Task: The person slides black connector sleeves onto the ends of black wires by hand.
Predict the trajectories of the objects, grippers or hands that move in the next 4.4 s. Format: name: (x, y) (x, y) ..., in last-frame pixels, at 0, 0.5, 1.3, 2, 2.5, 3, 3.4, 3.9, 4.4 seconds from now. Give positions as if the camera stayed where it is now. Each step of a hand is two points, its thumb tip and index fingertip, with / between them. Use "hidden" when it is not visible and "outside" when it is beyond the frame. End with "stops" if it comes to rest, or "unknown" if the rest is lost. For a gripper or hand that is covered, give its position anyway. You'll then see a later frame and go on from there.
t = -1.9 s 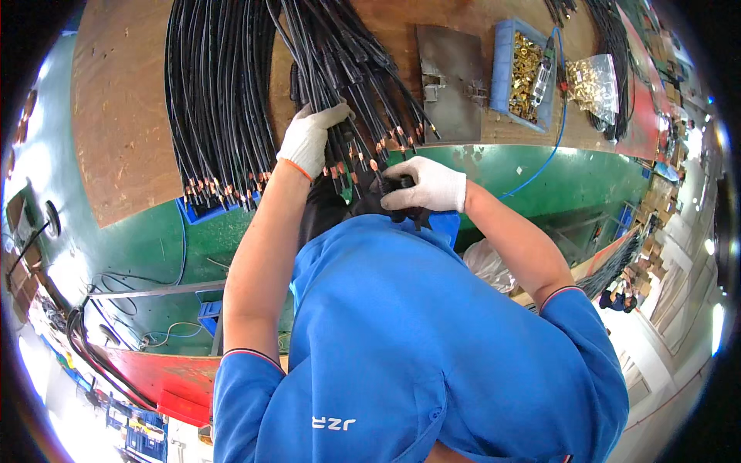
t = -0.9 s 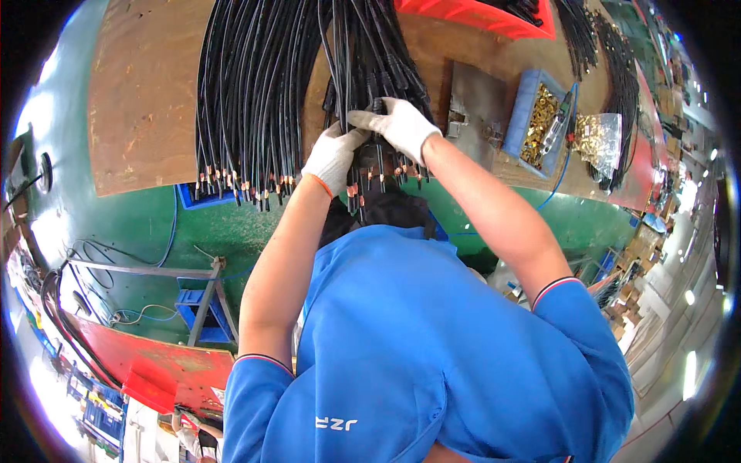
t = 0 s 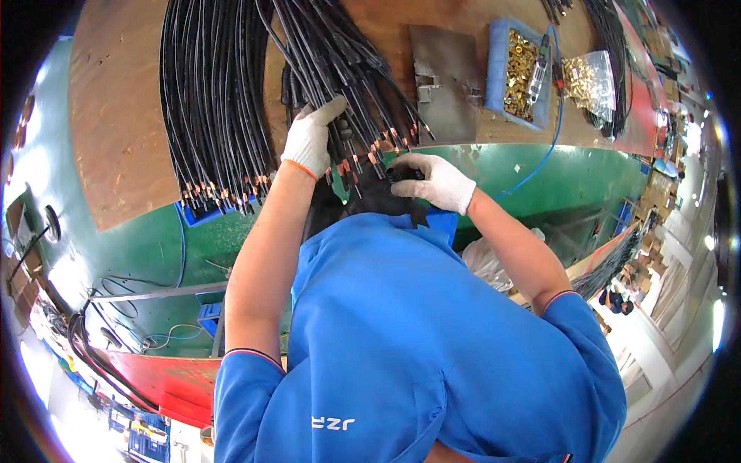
handful of black connector sleeves: (404, 176) (396, 171) (339, 89) (391, 135) (406, 172) (394, 156) (349, 71) (383, 123) (405, 176)
left hand: (343, 99)/(343, 100) (353, 100)/(347, 100) (329, 102)/(335, 100) (332, 102)/(337, 102) (350, 95)/(349, 100) (359, 92)/(357, 91) (309, 99)/(328, 105) (335, 99)/(339, 97) (350, 95)/(350, 95)
right hand: (398, 193)/(393, 170) (387, 177)/(386, 170) (324, 79)/(330, 60) (382, 124)/(370, 113) (401, 190)/(390, 161) (386, 162)/(383, 152) (334, 61)/(339, 54) (375, 141)/(371, 118) (403, 195)/(393, 164)

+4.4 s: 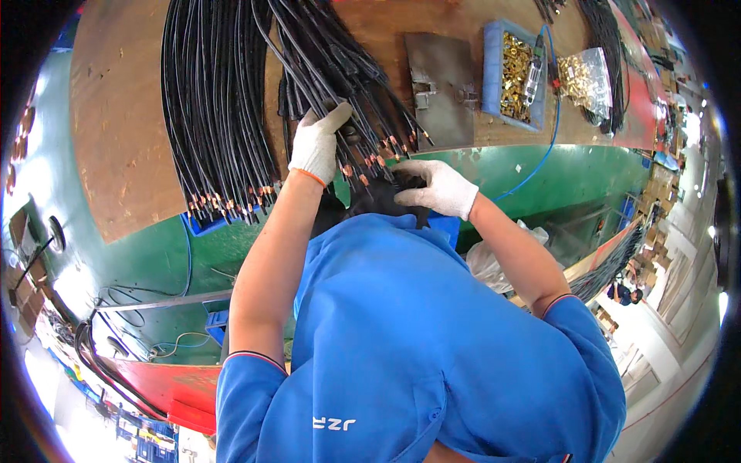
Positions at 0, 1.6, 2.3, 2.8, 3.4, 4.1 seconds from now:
bunch of black wires: (315, 72) (290, 81) (288, 90) (288, 85) stops
left hand: (349, 105)/(348, 105) (311, 125)/(318, 137) (313, 127)/(318, 139) (310, 120)/(318, 130) (309, 115)/(316, 126) (311, 111)/(322, 119)
right hand: (403, 201)/(393, 171) outside outside outside outside outside

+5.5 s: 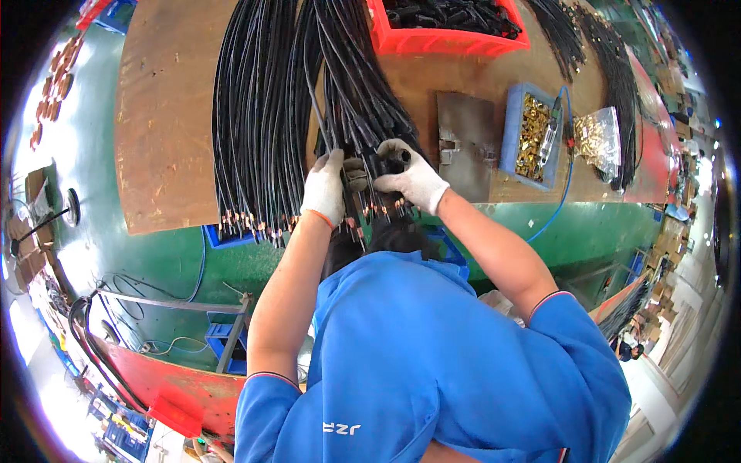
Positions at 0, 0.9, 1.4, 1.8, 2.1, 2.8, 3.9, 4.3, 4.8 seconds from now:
bunch of black wires: (324, 116) (340, 115) (339, 116) (324, 123) (333, 119) (354, 109) stops
handful of black connector sleeves: (393, 162) (438, 224) (406, 169) (374, 111) (421, 175) (440, 194) (389, 131) (426, 159) (431, 152)
left hand: (346, 151)/(353, 153) (368, 143)/(371, 151) (382, 153)/(380, 156) (342, 153)/(355, 159) (369, 153)/(377, 161) (394, 142)/(397, 145) (317, 156)/(291, 148) (301, 157)/(282, 151) (300, 160)/(279, 153)
right hand: (381, 184)/(382, 157) (433, 254)/(421, 226) (395, 198)/(391, 172) (356, 137)/(362, 117) (404, 196)/(404, 169) (419, 214)/(422, 191) (373, 132)/(378, 126) (413, 155)/(416, 147) (423, 148)/(421, 140)

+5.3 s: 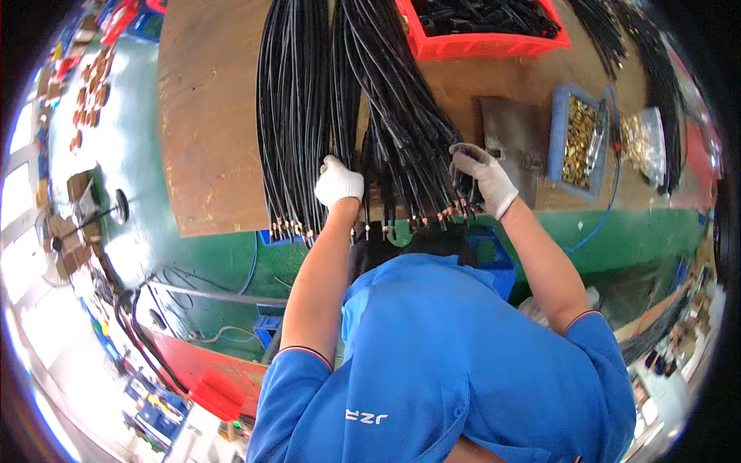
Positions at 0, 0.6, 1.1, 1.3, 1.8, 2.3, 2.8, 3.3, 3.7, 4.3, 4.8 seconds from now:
bunch of black wires: (344, 122) (350, 120) (346, 141) (349, 146) (360, 148) (363, 147) (357, 147) (348, 147) (354, 148) (361, 146) (348, 145)
handful of black connector sleeves: (464, 176) (400, 215) (376, 209) (378, 213) (393, 255) (389, 261) (387, 220) (373, 159) (393, 231) (390, 262) (383, 181)
left hand: (349, 174)/(333, 166) (355, 168)/(341, 160) (352, 169)/(364, 173) (357, 178)/(367, 179) (370, 184)/(376, 183) (378, 183)/(381, 178) (368, 182)/(372, 179) (359, 177)/(370, 178) (364, 182)/(372, 186) (375, 182)/(382, 183) (351, 178)/(362, 180)
right hand: (459, 156)/(454, 151) (396, 198)/(392, 194) (359, 209)/(361, 196) (364, 217)/(369, 203) (381, 270)/(386, 246) (377, 276)/(385, 253) (373, 219)/(382, 213) (360, 163)/(372, 160) (387, 242)/(391, 226) (381, 274)/(386, 250) (375, 183)/(380, 180)

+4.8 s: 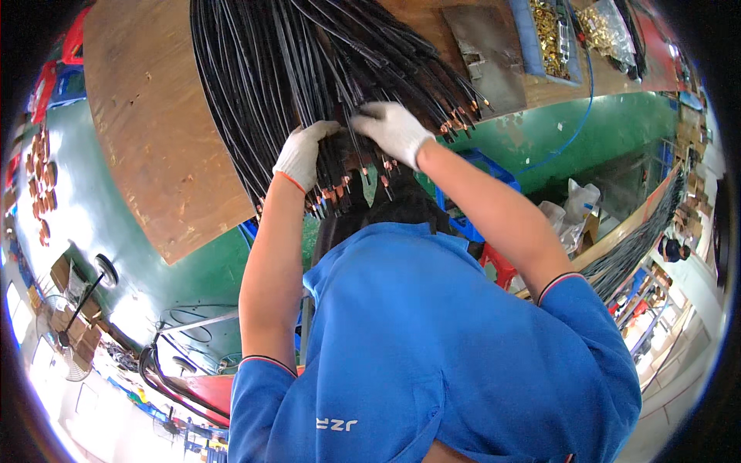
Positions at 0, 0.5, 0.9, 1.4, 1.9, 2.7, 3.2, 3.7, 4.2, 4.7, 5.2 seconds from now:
bunch of black wires: (315, 95) (324, 93) (328, 93) (326, 91) (326, 94) (310, 111) (302, 113) (292, 116) (314, 109) (321, 106) (332, 91)
handful of black connector sleeves: (366, 118) (379, 136) (388, 181) (400, 196) (374, 140) hidden hidden hidden hidden hidden hidden
handful of black connector sleeves: hidden hidden hidden hidden hidden hidden hidden outside outside outside (394, 102)
left hand: (330, 127)/(342, 127) (345, 123)/(356, 124) (348, 123)/(357, 126) (353, 122)/(359, 123) (346, 116)/(353, 123) (337, 140)/(339, 139) (327, 146)/(330, 143) (331, 151)/(331, 148) (338, 134)/(342, 131) (342, 130)/(353, 138) (364, 120)/(371, 113)
right hand: (358, 122)/(362, 120) (378, 117)/(383, 115) (381, 198)/(377, 175) (395, 214)/(392, 192) (368, 144)/(370, 137) outside outside outside outside outside (393, 110)/(381, 92)

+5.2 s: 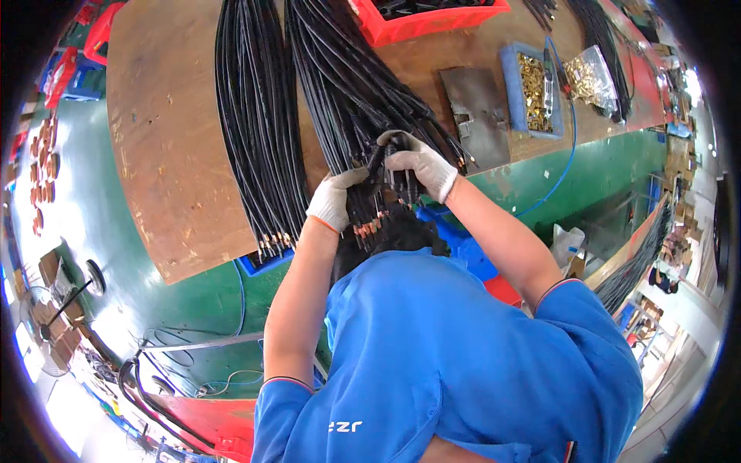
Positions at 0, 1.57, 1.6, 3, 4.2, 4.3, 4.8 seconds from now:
handful of black connector sleeves: (393, 156) (422, 254) (421, 254) (381, 155) (434, 233) (439, 242) (444, 245)
right hand: (391, 164)/(381, 146) (436, 274)/(406, 258) (435, 273)/(406, 258) (370, 165)/(368, 142) (439, 250)/(417, 236) (445, 256)/(424, 243) (447, 264)/(422, 250)

